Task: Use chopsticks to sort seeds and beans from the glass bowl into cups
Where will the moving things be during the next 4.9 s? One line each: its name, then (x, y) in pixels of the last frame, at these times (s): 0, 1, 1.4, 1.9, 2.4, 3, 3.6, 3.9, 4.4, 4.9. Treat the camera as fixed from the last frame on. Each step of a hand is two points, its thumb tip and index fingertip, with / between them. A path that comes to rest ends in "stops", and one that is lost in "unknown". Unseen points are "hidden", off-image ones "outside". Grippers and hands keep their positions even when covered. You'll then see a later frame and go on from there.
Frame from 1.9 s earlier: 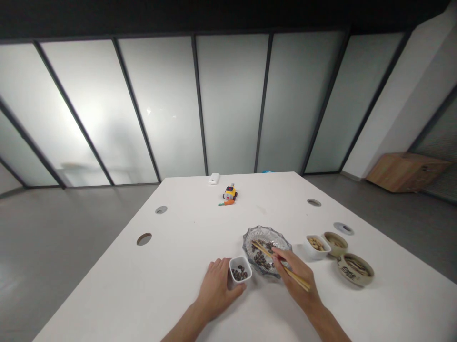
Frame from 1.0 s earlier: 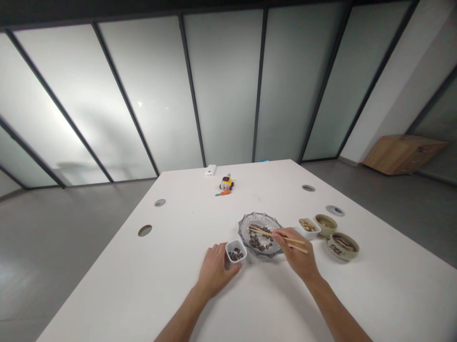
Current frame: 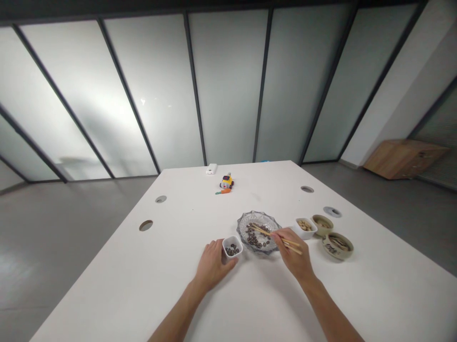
right hand: (273, 233)/(269, 238) (272, 234)/(267, 238) (271, 234)/(267, 239) (283, 228)/(276, 237) (270, 236)/(270, 242) (284, 228)/(278, 236) (270, 238)/(268, 246) (269, 239)/(266, 245) (267, 240)/(265, 246) (266, 242)/(263, 247)

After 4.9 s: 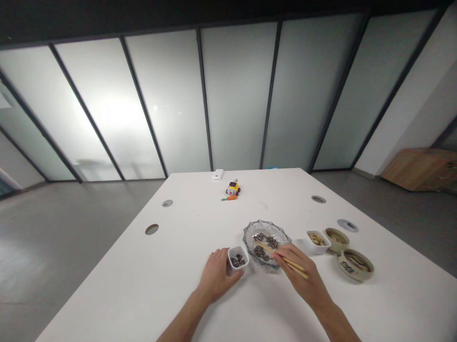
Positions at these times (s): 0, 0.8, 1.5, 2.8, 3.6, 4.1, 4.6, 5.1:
pair of wooden chopsticks: (281, 257) (278, 260) (280, 257) (280, 255) (287, 259) (290, 259) stops
right hand: (274, 255)/(271, 260) (270, 258)/(266, 260) (273, 252)/(270, 257) (277, 251)/(274, 257) (280, 251)/(278, 259) (284, 252)/(282, 262) stops

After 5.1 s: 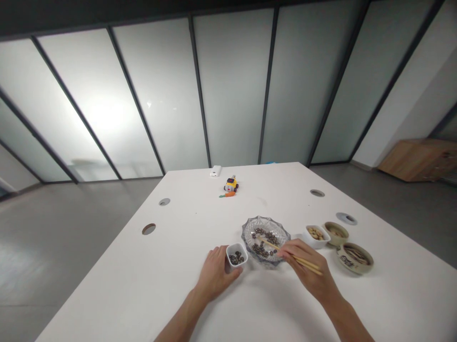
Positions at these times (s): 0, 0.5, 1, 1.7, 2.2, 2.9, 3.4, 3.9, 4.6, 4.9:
pair of wooden chopsticks: (290, 256) (283, 251) (280, 255) (287, 250) (283, 251) (297, 247) (297, 247) (285, 251) (284, 250) (293, 247)
right hand: (281, 252)/(280, 258) (275, 251)/(273, 253) (272, 253)/(268, 255) (281, 247)/(277, 252) (276, 250)/(274, 253) (293, 241)/(286, 242) (294, 238)/(288, 244) (277, 247)/(275, 253) (278, 247)/(275, 252) (291, 242)/(284, 248)

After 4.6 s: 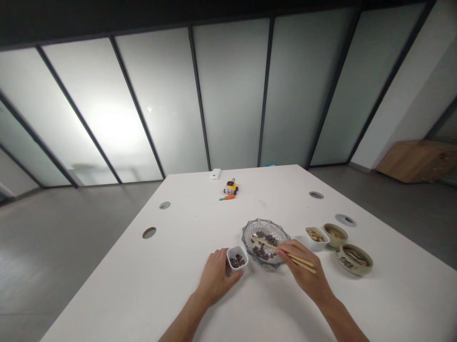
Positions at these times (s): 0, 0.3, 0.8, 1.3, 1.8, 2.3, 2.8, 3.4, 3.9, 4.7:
right hand: (278, 250)/(275, 255) (291, 244)/(284, 251) (277, 250)/(275, 257) (276, 252)/(274, 258) (274, 253)/(273, 258) (275, 252)/(273, 258) (289, 243)/(283, 253) (278, 249)/(273, 253) (276, 252)/(273, 253) (281, 248)/(276, 252)

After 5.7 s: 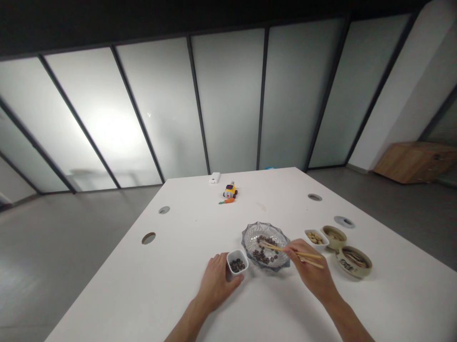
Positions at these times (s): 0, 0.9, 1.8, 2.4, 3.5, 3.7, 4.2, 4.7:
right hand: (286, 248)/(283, 254) (277, 253)/(275, 258) (283, 250)/(278, 255) (292, 245)/(283, 256) (281, 253)/(280, 262) (279, 255)/(277, 263) (292, 247)/(284, 255) (289, 250)/(284, 257)

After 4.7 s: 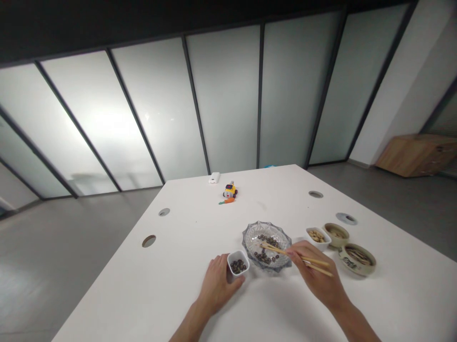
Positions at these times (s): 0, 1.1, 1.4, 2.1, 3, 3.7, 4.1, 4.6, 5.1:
pair of wooden chopsticks: (297, 257) (295, 257) (295, 258) (296, 257) (288, 261) (286, 260) (287, 260) (289, 256) (289, 253)
right hand: (290, 250)/(285, 257) (286, 251)/(283, 261) (287, 251)/(283, 258) (291, 250)/(284, 256) (279, 257)/(276, 264) (275, 258)/(273, 264) (276, 257)/(273, 263) (291, 249)/(284, 257) (283, 250)/(278, 255)

